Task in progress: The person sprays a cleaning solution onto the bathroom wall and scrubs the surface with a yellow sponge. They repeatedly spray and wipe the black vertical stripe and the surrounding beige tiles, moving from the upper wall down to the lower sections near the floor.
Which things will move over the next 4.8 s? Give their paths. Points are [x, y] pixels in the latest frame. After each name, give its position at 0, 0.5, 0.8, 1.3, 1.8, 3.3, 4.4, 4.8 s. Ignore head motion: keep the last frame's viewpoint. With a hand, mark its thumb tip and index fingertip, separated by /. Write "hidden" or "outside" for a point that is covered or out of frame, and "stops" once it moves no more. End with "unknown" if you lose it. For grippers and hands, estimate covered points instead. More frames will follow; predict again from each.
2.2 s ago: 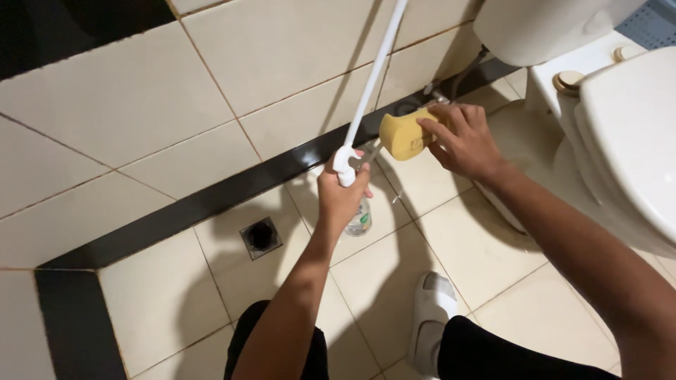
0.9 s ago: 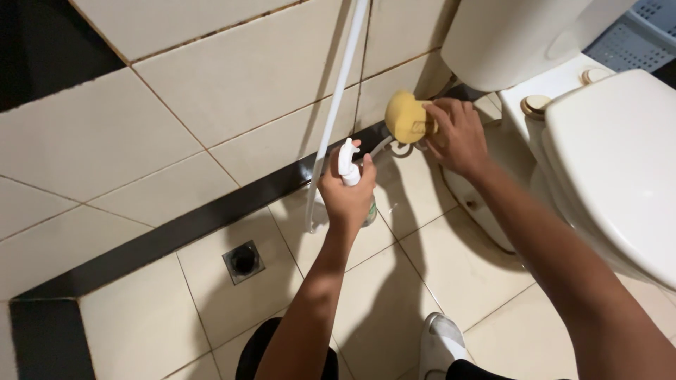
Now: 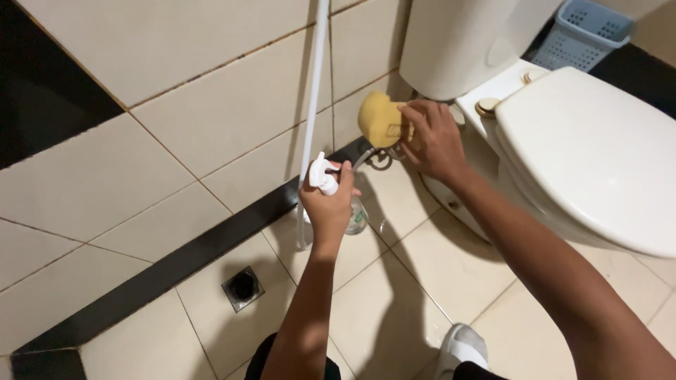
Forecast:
yellow sponge: [384, 120] [370, 30] [357, 82] [360, 121] [352, 98] [346, 128] [347, 143] [346, 105]
clear spray bottle with white trigger: [342, 201] [364, 195] [367, 201] [365, 207] [366, 216] [362, 228] [361, 225] [362, 223]
left hand: [349, 164]/[342, 168] [378, 166]/[368, 156] [381, 173]/[370, 163] [377, 179]/[367, 171] [378, 191]/[369, 181] [365, 201]/[356, 198] [368, 200]/[356, 202] [369, 199]/[355, 194]
right hand: [402, 143]/[402, 105] [383, 59]/[388, 14] [367, 88]/[365, 79] [374, 126]/[361, 114] [367, 104]/[357, 86] [360, 132]/[349, 122] [365, 143]/[343, 139] [361, 104]/[350, 93]

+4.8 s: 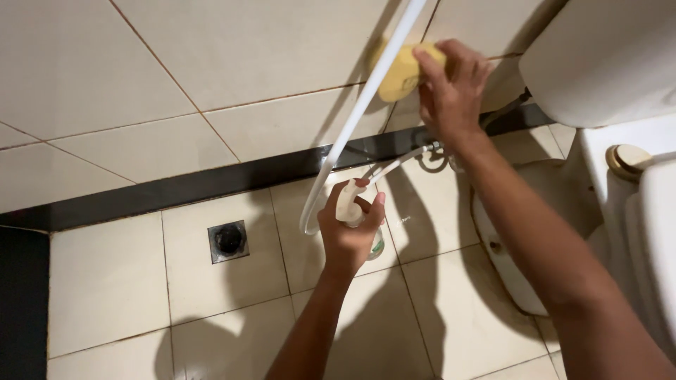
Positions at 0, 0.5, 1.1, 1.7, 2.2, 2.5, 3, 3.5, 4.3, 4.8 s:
yellow sponge: [406, 69] [391, 121] [472, 7] [441, 65] [409, 100] [406, 103] [436, 110] outside hidden hidden
clear spray bottle with white trigger: [362, 224] [362, 226] [366, 231] [378, 233] [385, 232] [388, 230] [391, 220] [402, 38] hidden hidden
left hand: [382, 199]/[369, 185] [385, 201]/[374, 186] [391, 207]/[379, 189] [401, 207]/[390, 193] [408, 209]/[398, 191] [410, 205]/[400, 190] [422, 182]/[406, 165] outside unknown
right hand: [424, 74]/[415, 53] [418, 135]/[390, 118] [505, 4]/outside [457, 75]/[444, 69] [432, 110]/[413, 95] [426, 114]/[412, 91] [461, 130]/[450, 92] outside unknown

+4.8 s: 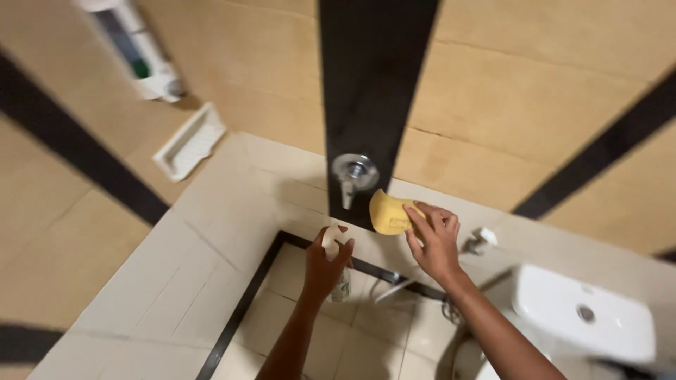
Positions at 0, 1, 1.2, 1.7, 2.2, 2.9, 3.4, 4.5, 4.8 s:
yellow sponge: [394, 214] [178, 215] [150, 207] [127, 169] [131, 148] [137, 136] [92, 63] [127, 162] [77, 98]
clear spray bottle with white trigger: [337, 266] [185, 282] [157, 274] [111, 253] [106, 219] [80, 173] [107, 184] [123, 198] [134, 205]
left hand: [353, 242]/[347, 232] [183, 253]/[170, 244] [156, 245]/[146, 233] [108, 222]/[101, 212] [101, 186]/[90, 174] [43, 133]/[38, 138] [79, 146]/[80, 155] [105, 160]/[111, 175] [117, 170]/[106, 173]
right hand: [409, 229]/[406, 206] [215, 222]/[182, 202] [182, 219]/[154, 191] [152, 184]/[135, 157] [159, 157]/[136, 130] [163, 149]/[134, 113] [126, 92]/[99, 35] [151, 158]/[131, 155] [113, 99]/[75, 82]

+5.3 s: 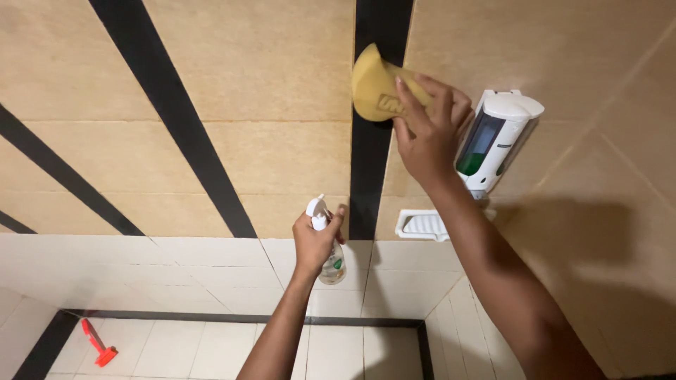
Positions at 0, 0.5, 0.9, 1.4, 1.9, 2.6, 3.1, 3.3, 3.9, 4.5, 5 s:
yellow sponge: [384, 89] [360, 210] [362, 221] [389, 107] [365, 158] [350, 198] [371, 98] [367, 107] [365, 199] [356, 60] [354, 131]
clear spray bottle with white trigger: [327, 246] [327, 245] [333, 247] [337, 246] [328, 237] [326, 236] [327, 235] [325, 235] [326, 188] [325, 183] [331, 182]
left hand: [342, 209]/[334, 221] [341, 213]/[334, 207] [348, 212]/[343, 224] [352, 210]/[349, 213] [338, 201]/[333, 199] [287, 194]/[324, 206] [296, 191]/[327, 198] [287, 192]/[322, 205] [276, 132]/[320, 151] [275, 122]/[322, 129] [294, 118]/[333, 141]
right hand: [400, 119]/[396, 83] [373, 218]/[363, 205] [374, 229]/[366, 223] [408, 129]/[399, 100] [382, 174]/[371, 151] [369, 210]/[353, 193] [388, 124]/[379, 90] [385, 133]/[379, 100] [370, 217]/[360, 200] [377, 86]/[370, 47] [373, 154]/[363, 122]

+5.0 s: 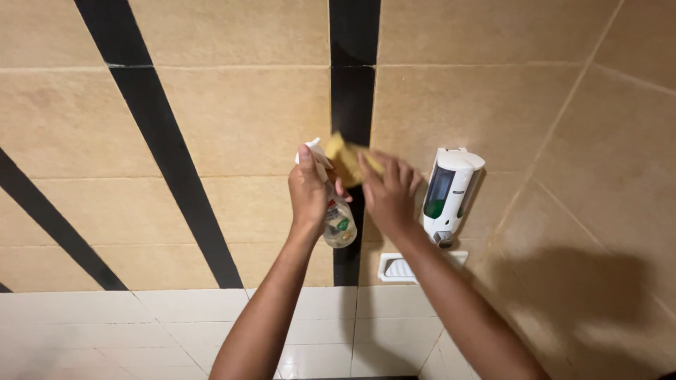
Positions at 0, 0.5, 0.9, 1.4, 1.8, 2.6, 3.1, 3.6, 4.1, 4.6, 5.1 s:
yellow sponge: [352, 161] [361, 126] [357, 114] [352, 134] [348, 149] [365, 223] [352, 227] [368, 176] [358, 240] [357, 199] [339, 162]
clear spray bottle with white trigger: [332, 205] [341, 210] [340, 214] [341, 221] [340, 229] [337, 245] [340, 274] [343, 286] [343, 282] [332, 283] [299, 274]
left hand: [299, 148]/[333, 169] [312, 154]/[347, 164] [306, 163]/[343, 170] [322, 165]/[348, 191] [309, 179]/[343, 185] [320, 191]/[345, 215] [323, 220]/[349, 243] [322, 236]/[347, 249] [324, 236]/[346, 249] [308, 238]/[335, 246] [255, 234]/[292, 235]
right hand: [369, 183]/[360, 154] [387, 143]/[374, 116] [377, 135]/[368, 105] [346, 235]/[352, 209] [375, 162]/[356, 137] [361, 235]/[359, 221] [368, 241]/[357, 222] [382, 194]/[375, 173] [370, 251]/[362, 233] [376, 210]/[362, 189] [357, 178]/[350, 153]

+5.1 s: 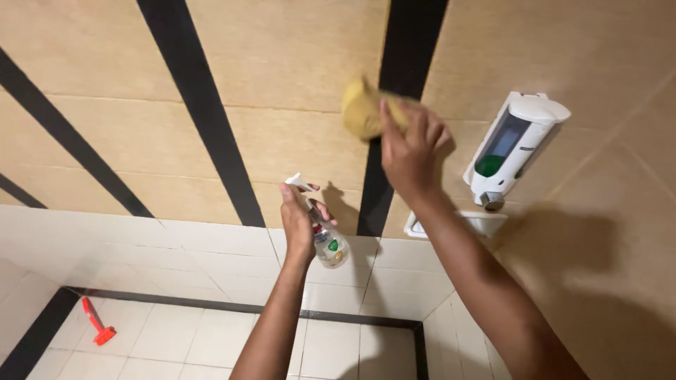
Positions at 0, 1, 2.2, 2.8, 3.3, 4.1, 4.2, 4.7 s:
yellow sponge: [371, 112] [356, 96] [367, 133] [346, 59] [350, 134] [332, 45] [323, 75] [320, 162]
clear spray bottle with white trigger: [322, 229] [317, 203] [332, 159] [314, 155] [311, 166] [298, 184] stops
left hand: [279, 186]/[316, 189] [276, 152]/[315, 152] [276, 102]/[327, 117] [263, 99]/[314, 105] [255, 115]/[303, 125] [246, 137]/[290, 147] [245, 137]/[289, 141] [247, 138]/[288, 152]
right hand: [389, 131]/[385, 102] [381, 113]/[362, 86] [392, 141]/[372, 118] [370, 88]/[357, 48] [369, 147]/[354, 123] [355, 74]/[339, 34] [345, 92]/[327, 65] [342, 171]/[319, 156]

